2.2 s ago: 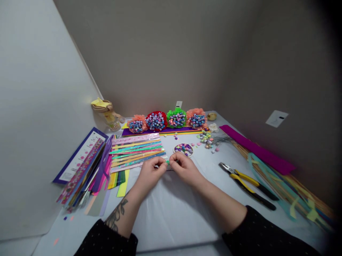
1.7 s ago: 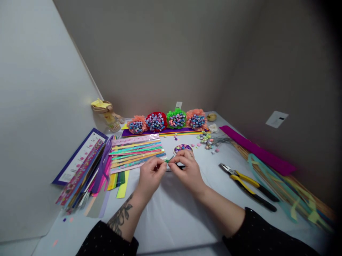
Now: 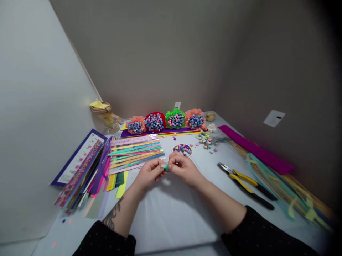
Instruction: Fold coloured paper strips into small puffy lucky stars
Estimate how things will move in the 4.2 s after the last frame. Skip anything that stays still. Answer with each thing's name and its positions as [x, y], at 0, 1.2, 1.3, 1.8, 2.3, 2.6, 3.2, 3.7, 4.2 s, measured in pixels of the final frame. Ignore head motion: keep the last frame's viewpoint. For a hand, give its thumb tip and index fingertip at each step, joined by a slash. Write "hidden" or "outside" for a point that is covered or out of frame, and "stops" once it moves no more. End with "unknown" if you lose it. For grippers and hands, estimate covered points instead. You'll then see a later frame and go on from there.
shiny green paper star: [167, 168] [167, 165] [167, 166] [167, 165] [167, 167] [158, 158] [146, 152] stops
black-handled scissors: hidden hidden hidden hidden hidden [172, 170] [164, 160] [164, 162] [165, 163]
left hand: [167, 165]/[165, 170] [163, 166]/[169, 164] [163, 165]/[169, 165] [164, 165]/[165, 168] [163, 168]/[164, 173] [157, 160]/[157, 163] [144, 154]/[145, 156] stops
right hand: [169, 166]/[171, 170] [168, 164]/[171, 170] [168, 165]/[171, 170] [169, 166]/[170, 169] [172, 163]/[170, 167] [182, 172]/[178, 169] [170, 173]/[168, 164] stops

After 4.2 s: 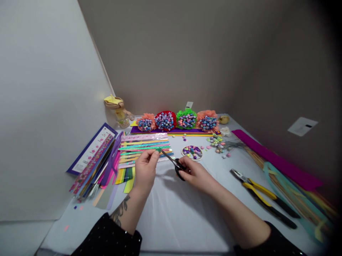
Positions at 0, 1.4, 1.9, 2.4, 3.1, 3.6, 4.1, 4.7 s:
shiny green paper star: [159, 150] [178, 175] [178, 173] [178, 169] [179, 168] [177, 167] [178, 170] [176, 165]
black-handled scissors: [175, 163] [183, 178] stops
left hand: [157, 152]/[158, 154] [172, 176]/[174, 183] [175, 172]/[175, 177] [175, 169]/[177, 172] [176, 169]/[178, 173] [175, 167]/[175, 172] [175, 169]/[175, 174] [172, 164]/[173, 169]
right hand: [179, 173]/[179, 169] [184, 171]/[183, 173] [179, 177]/[179, 171] [180, 169]/[182, 171] [181, 167]/[182, 170] [178, 167]/[181, 169] stops

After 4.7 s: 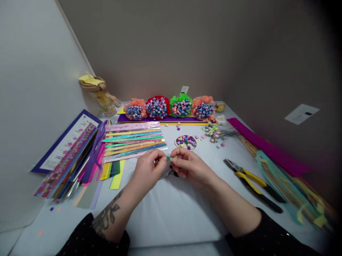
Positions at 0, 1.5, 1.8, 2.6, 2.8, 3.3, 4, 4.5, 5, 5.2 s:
left hand: [164, 158]/[165, 163] [167, 160]/[168, 165] [168, 160]/[167, 165] [170, 160]/[171, 164] [169, 160]/[171, 162] [168, 161]/[172, 157] [165, 160]/[172, 158] [167, 160]/[172, 158] [167, 162]/[172, 160] [168, 162]/[173, 161]
right hand: [172, 159]/[174, 159] [174, 159]/[177, 162] [173, 159]/[177, 164] [174, 163]/[178, 164] [173, 161]/[178, 164] [175, 160]/[177, 163] [173, 160]/[171, 163] [174, 160]/[170, 162] [176, 160]/[171, 164] [176, 161]/[172, 166]

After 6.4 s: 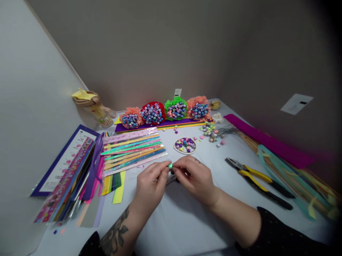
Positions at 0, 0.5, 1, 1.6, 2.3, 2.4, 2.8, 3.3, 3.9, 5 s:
right hand: [177, 167]/[173, 168] [177, 168]/[174, 170] [177, 169]/[173, 174] [178, 168]/[175, 174] [177, 169]/[174, 172] [177, 169]/[174, 172] [178, 170]/[174, 175] [178, 169]/[176, 175] [177, 168]/[174, 170] [177, 170]/[174, 176]

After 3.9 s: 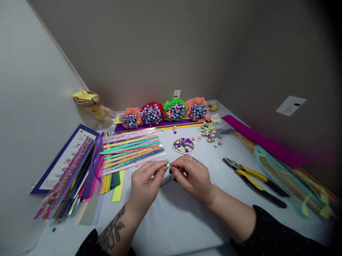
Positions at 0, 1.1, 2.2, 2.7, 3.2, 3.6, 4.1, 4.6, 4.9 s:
shiny green paper star: [168, 165] [169, 168] [183, 149] [192, 166] stops
black-handled scissors: [172, 178] [172, 178] [172, 178] [172, 178] [172, 178] [169, 179] [164, 189] [183, 184] [183, 184]
thin metal wire: hidden hidden hidden hidden [140, 175] [119, 218] outside outside [214, 152]
left hand: [165, 167]/[168, 164] [165, 169]/[171, 167] [161, 163]/[161, 162] [117, 171]/[121, 171] [132, 193]/[135, 191] outside outside outside [186, 181]/[189, 184]
right hand: [175, 167]/[171, 169] [174, 168]/[172, 174] [187, 150]/[184, 149] [197, 165]/[192, 167] [198, 150]/[193, 151] [182, 176]/[174, 175] [173, 187]/[170, 188] outside [216, 155]/[211, 160]

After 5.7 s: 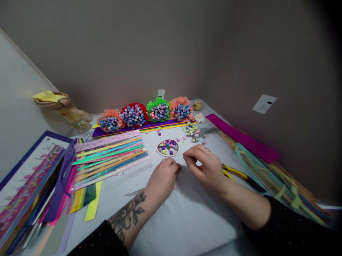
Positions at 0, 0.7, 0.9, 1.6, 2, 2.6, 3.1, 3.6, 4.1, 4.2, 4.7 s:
thin metal wire: [182, 154] [182, 158] [182, 158] [183, 159] [184, 159] [183, 159] [183, 159] [179, 167] [183, 158] stops
left hand: [178, 170]/[183, 169] [175, 164]/[173, 162] [174, 164]/[171, 161] [175, 164]/[174, 160] [176, 164]/[173, 161] [178, 166]/[172, 162] [176, 166]/[175, 162] [176, 165]/[174, 161] [177, 166]/[173, 155] [177, 166]/[172, 156] [179, 167]/[175, 160]
right hand: [189, 156]/[184, 158] [188, 168]/[182, 171] [187, 168]/[182, 172] [188, 169]/[183, 172] [188, 170]/[183, 175] [188, 169]/[184, 174] [184, 169]/[182, 173] [182, 168]/[182, 173] [186, 168]/[183, 174] [185, 168]/[182, 174] [183, 169]/[182, 174]

